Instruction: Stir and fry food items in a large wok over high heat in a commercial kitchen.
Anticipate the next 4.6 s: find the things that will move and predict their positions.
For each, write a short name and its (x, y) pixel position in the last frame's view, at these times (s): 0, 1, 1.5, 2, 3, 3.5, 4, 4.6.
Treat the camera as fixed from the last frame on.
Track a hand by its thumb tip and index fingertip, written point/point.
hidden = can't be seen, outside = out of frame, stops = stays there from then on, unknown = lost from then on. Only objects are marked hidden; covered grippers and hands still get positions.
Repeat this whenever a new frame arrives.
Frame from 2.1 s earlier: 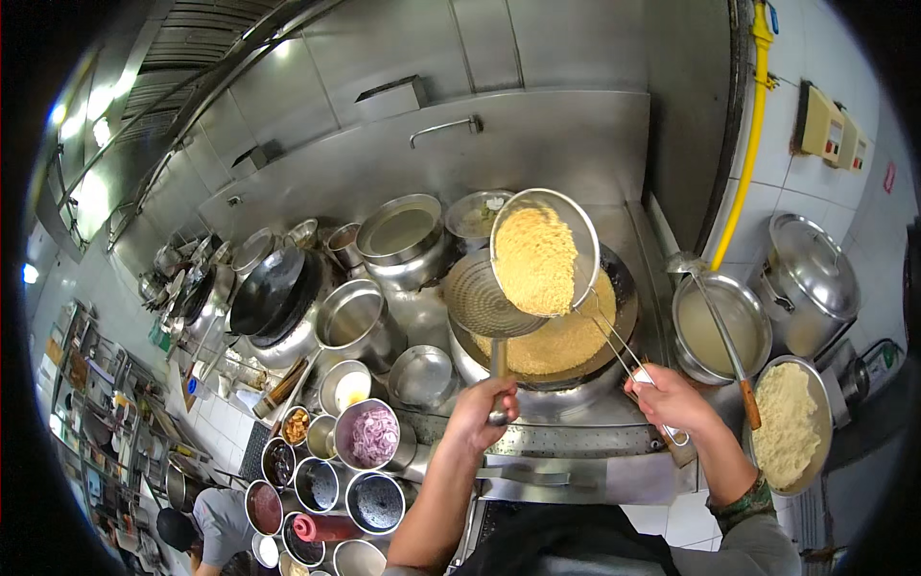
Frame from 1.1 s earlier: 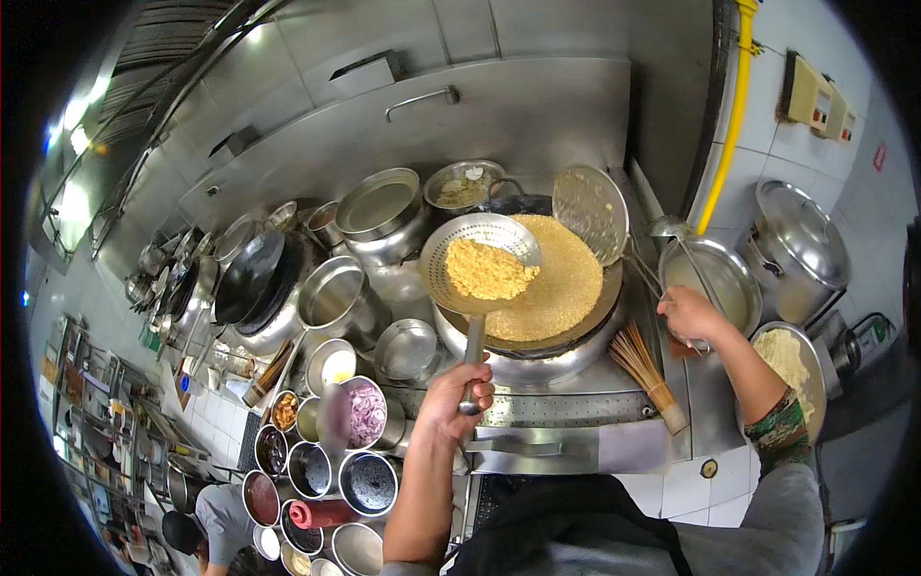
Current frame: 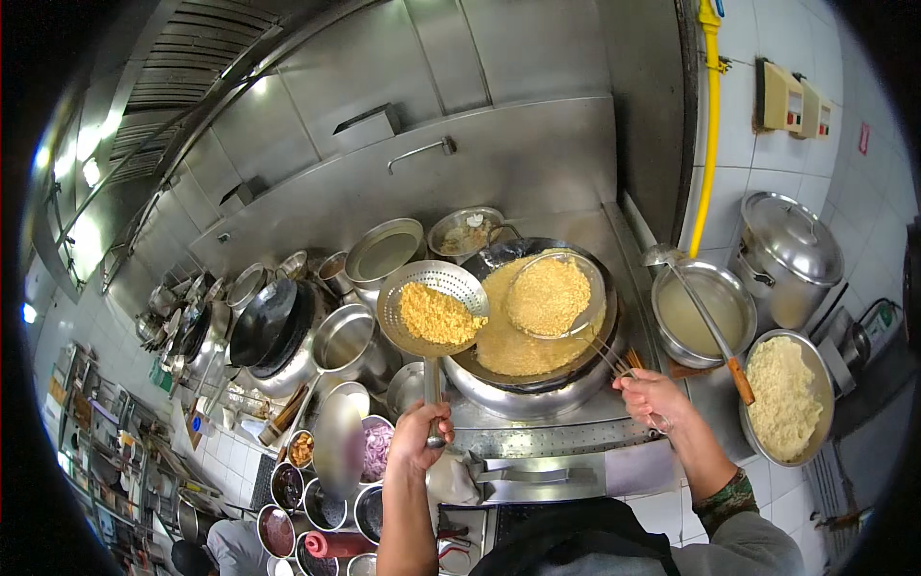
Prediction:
perforated steel skimmer ladle: (432, 308) (493, 316) (498, 307) (466, 279) (454, 279) (440, 309) (487, 311) (493, 315)
wire mesh strainer: (555, 295) (491, 254) (575, 230) (552, 312) (550, 282) (555, 255) (483, 265) (545, 218)
left hand: (444, 407)/(442, 400) (502, 386)/(505, 384) (496, 400)/(503, 393) (459, 371)/(465, 364) (440, 382)/(449, 371) (438, 409)/(443, 398) (493, 396)/(498, 392) (493, 407)/(500, 397)
right hand: (622, 382)/(617, 388) (612, 373)/(612, 372) (652, 323)/(657, 324) (623, 386)/(620, 393) (605, 388)/(600, 395) (623, 365)/(618, 371) (607, 378)/(608, 375) (641, 335)/(644, 335)

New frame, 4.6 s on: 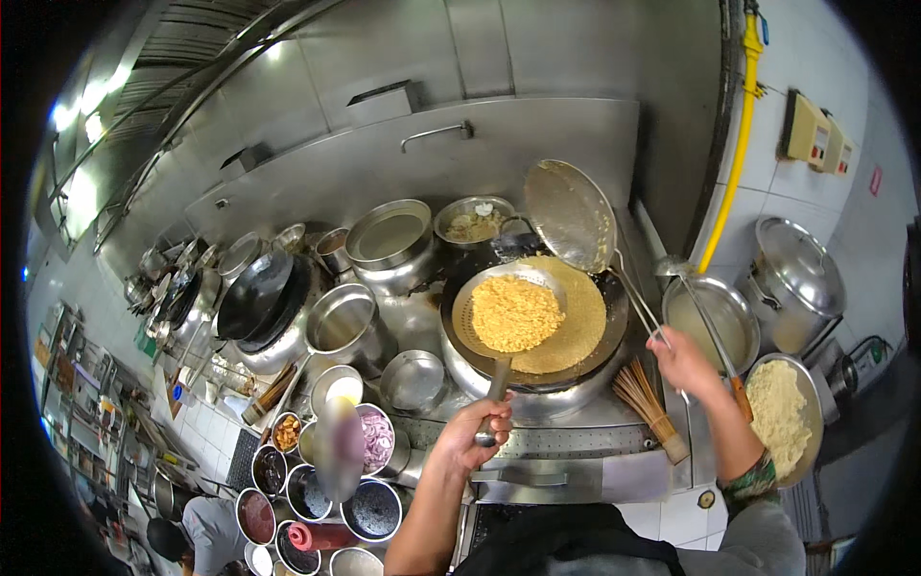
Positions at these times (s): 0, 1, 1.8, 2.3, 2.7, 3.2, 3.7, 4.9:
perforated steel skimmer ladle: (509, 311) (503, 246) (501, 261) (474, 297) (505, 312) (528, 307) (518, 306) (512, 234)
wire mesh strainer: (570, 216) (527, 322) (567, 288) (586, 260) (536, 253) (516, 244) (603, 239) (529, 298)
left hand: (502, 407)/(509, 397) (459, 351)/(476, 345) (460, 375)/(474, 365) (446, 411)/(456, 398) (494, 395)/(497, 391) (516, 388)/(522, 383) (499, 381)/(502, 381) (464, 331)/(477, 330)
right hand: (655, 345)/(656, 345) (604, 401)/(602, 408) (611, 399)/(608, 404) (643, 370)/(638, 375) (630, 380)/(633, 381) (630, 384)/(636, 385) (667, 331)/(672, 329) (601, 391)/(596, 399)

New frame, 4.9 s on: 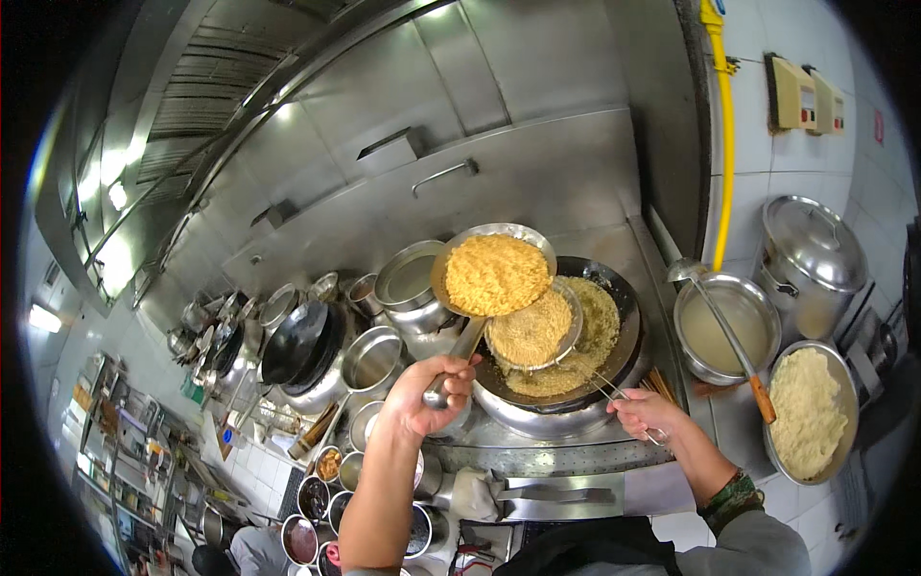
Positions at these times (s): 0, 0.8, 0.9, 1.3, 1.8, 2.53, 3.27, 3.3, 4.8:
perforated steel skimmer ladle: (494, 271) (485, 308) (479, 322) (504, 337) (515, 329) (484, 263) (488, 268) (487, 267) (516, 317)
wire mesh strainer: (534, 324) (581, 282) (578, 267) (522, 272) (585, 248) (541, 327) (548, 297) (543, 302) (590, 244)
left hand: (459, 362)/(474, 360) (467, 404)/(473, 399) (468, 417)/(477, 410) (496, 422)/(504, 414) (508, 419)/(520, 411) (453, 351)/(470, 347) (460, 361)/(477, 355) (459, 362)/(476, 356) (499, 397)/(511, 393)
right hand: (612, 406)/(608, 414) (652, 374)/(648, 381) (658, 364)/(656, 371) (649, 374)/(653, 374) (677, 338)/(683, 335) (613, 387)/(612, 394) (613, 383)/(611, 391) (615, 383)/(613, 390) (682, 327)/(685, 321)

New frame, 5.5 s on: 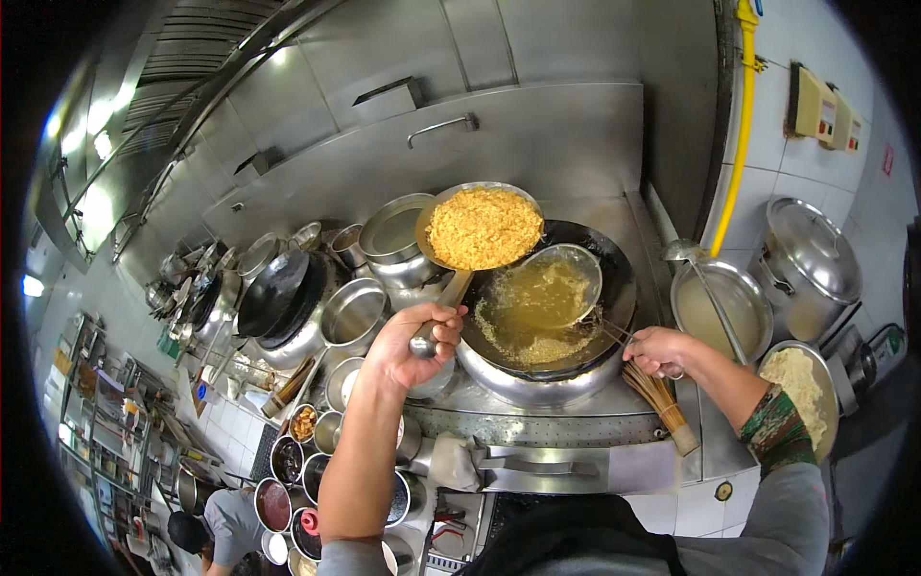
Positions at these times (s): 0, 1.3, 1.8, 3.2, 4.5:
perforated steel skimmer ladle: (481, 228) (485, 227) (478, 235) (489, 232) (461, 258)
wire mesh strainer: (555, 287) (590, 289) (528, 319) (536, 319) (563, 244)
left hand: (447, 312)/(457, 310) (442, 324)/(460, 320) (440, 335)/(457, 329) (449, 340)/(468, 332) (437, 370)/(451, 360)
right hand: (630, 351)/(630, 358) (682, 348)/(682, 353) (616, 393)/(616, 401) (641, 377)/(641, 384) (616, 363)/(612, 370)

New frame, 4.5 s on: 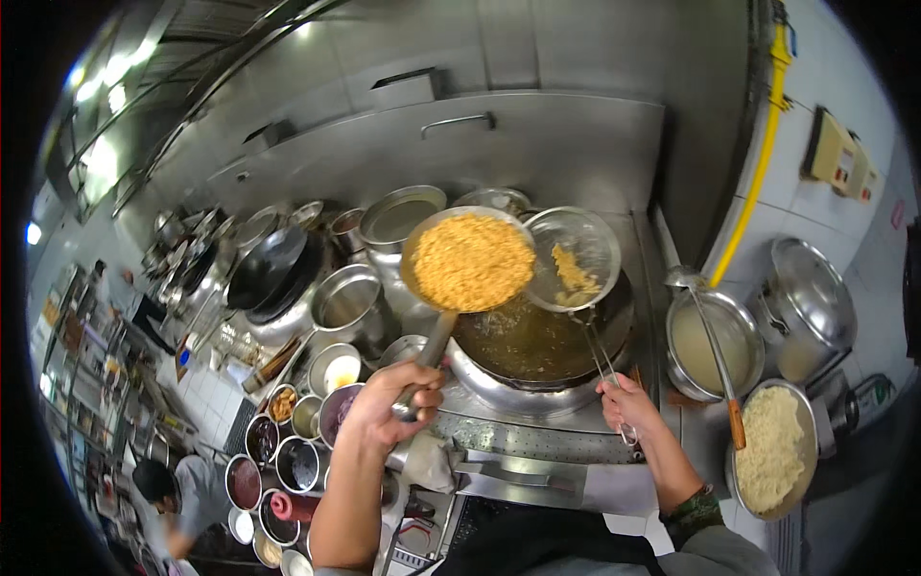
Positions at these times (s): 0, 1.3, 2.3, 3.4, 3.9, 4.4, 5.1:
perforated steel skimmer ladle: (468, 261) (482, 265) (473, 240) (452, 252) (462, 251) (445, 265) (457, 273)
wire mesh strainer: (570, 259) (612, 238) (547, 249) (520, 311) (595, 216) (569, 319) (559, 183)
left hand: (428, 372)/(443, 363) (441, 369)/(459, 360) (417, 338)/(440, 334) (400, 366)/(423, 357) (407, 364)/(429, 354) (391, 381)/(413, 368) (415, 391)/(434, 378)
right hand: (606, 385)/(601, 392) (676, 337)/(679, 334) (611, 346)/(608, 352) (578, 403)/(576, 409) (669, 315)/(670, 315) (672, 391)/(670, 395) (680, 312)/(676, 311)

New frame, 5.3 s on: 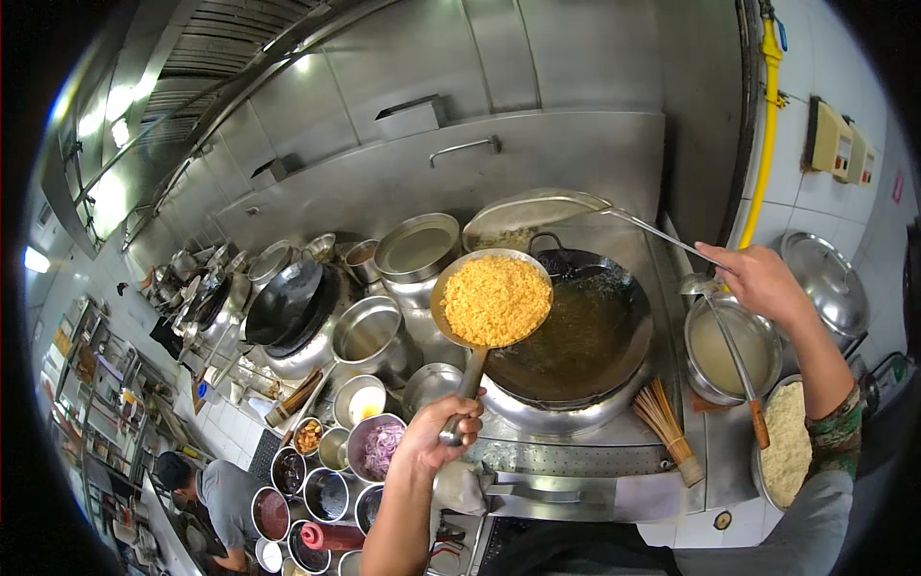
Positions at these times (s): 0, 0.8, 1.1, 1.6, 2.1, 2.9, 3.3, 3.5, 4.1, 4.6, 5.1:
perforated steel skimmer ladle: (492, 300) (489, 295) (463, 304) (471, 294) (479, 311) (511, 283) (463, 303) (439, 324) (425, 376) (432, 395) (423, 394)
wire mesh strainer: (535, 219) (621, 262) (598, 324) (538, 334) (554, 203) (628, 235) (589, 325) (564, 341) (498, 237) (500, 241) (569, 283)
left hand: (471, 404)/(480, 396) (452, 404)/(467, 392) (425, 414)/(443, 400) (433, 404)/(450, 392) (451, 417)/(465, 409) (465, 394)/(486, 383) (415, 416)/(438, 403) (400, 440)/(421, 424) (427, 464)/(428, 465) (466, 458)/(465, 451) (451, 464)/(457, 468)
right hand: (722, 277)/(703, 253) (707, 337)/(710, 342) (696, 381)/(695, 392) (622, 409)/(617, 418) (694, 308)/(689, 309) (708, 325)/(715, 326) (671, 394)/(671, 401) (657, 408)/(656, 416) (585, 306)/(579, 316) (575, 237)/(567, 228) (659, 362)/(647, 352)

